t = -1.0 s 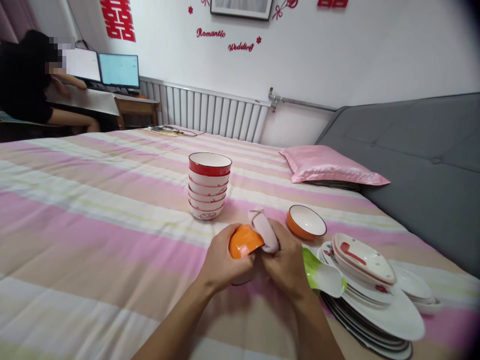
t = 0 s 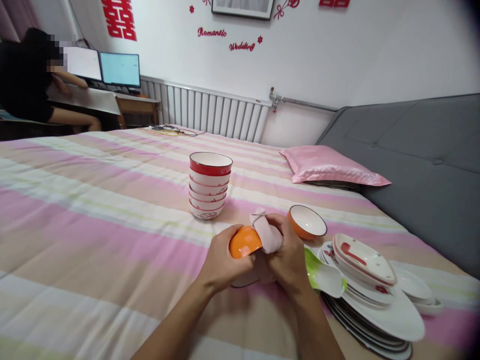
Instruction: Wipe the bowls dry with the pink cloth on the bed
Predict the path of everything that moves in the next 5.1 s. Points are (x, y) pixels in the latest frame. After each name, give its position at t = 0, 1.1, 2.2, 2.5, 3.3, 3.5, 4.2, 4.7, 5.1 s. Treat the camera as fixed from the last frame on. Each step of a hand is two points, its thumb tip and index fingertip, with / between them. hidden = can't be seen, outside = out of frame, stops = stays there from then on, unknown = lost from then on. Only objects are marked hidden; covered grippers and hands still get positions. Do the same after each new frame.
orange bowl with white interior: (246, 250) (251, 257) (246, 243) (245, 239) (240, 234) (241, 233) (247, 241) (231, 255) (235, 254)
pink cloth: (267, 234) (272, 251) (257, 264) (248, 263) (242, 261) (242, 268) (267, 257) (244, 248) (247, 250)
left hand: (252, 256)/(254, 235) (251, 265)/(259, 243) (233, 239)/(244, 220) (228, 235)/(239, 216) (225, 244)/(223, 214) (235, 254)/(222, 215) (250, 243)/(243, 216) (237, 260)/(241, 225) (241, 263)/(243, 224)
right hand: (264, 246)/(264, 218) (265, 258)/(251, 236) (264, 237)/(264, 216) (256, 239)/(253, 229) (244, 238)/(247, 228) (240, 241)/(241, 231) (267, 237)/(267, 219) (249, 254)/(233, 233) (249, 257)/(231, 234)

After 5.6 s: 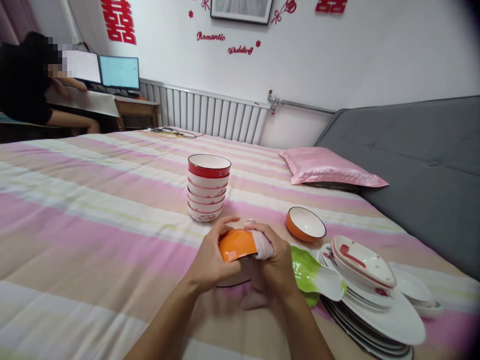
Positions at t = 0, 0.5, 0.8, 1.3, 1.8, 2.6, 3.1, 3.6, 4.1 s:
orange bowl with white interior: (238, 251) (241, 246) (239, 242) (237, 239) (237, 239) (237, 239) (237, 239) (235, 241) (231, 250)
pink cloth: (261, 248) (260, 264) (255, 269) (252, 268) (251, 268) (251, 268) (252, 268) (258, 244) (240, 244)
left hand: (235, 264)/(241, 222) (232, 260)/(233, 217) (230, 254)/(227, 215) (229, 251)/(223, 215) (231, 250)/(225, 215) (231, 250)/(225, 216) (231, 249)/(226, 215) (226, 241)/(229, 221) (216, 244)/(229, 226)
right hand: (255, 250)/(247, 229) (258, 237)/(258, 221) (254, 234)/(255, 220) (246, 237)/(244, 232) (245, 237)/(245, 232) (245, 238)/(244, 233) (247, 238)/(246, 230) (259, 249)/(256, 223) (253, 256)/(241, 226)

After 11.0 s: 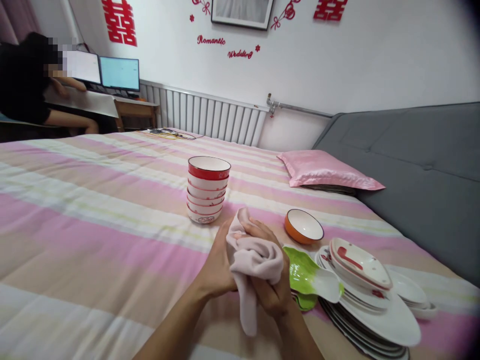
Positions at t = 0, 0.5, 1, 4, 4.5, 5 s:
orange bowl with white interior: hidden (256, 279) (238, 250) (219, 239) (242, 253) (242, 257)
pink cloth: (253, 262) (262, 255) (268, 249) (248, 254) (259, 254) (271, 254)
left hand: (255, 271)/(245, 218) (268, 313)/(266, 226) (215, 231)/(237, 225) (197, 232)/(236, 222) (231, 264)/(245, 220) (244, 284)/(245, 217)

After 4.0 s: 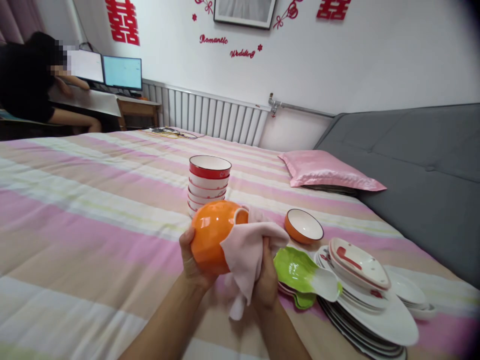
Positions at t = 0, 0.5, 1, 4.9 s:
orange bowl with white interior: (219, 236) (241, 250) (241, 255) (212, 233)
pink cloth: (247, 252) (258, 252) (270, 252) (242, 259)
left hand: (197, 229)/(236, 220) (230, 260)/(245, 218) (243, 280)/(244, 215) (193, 227)/(212, 214)

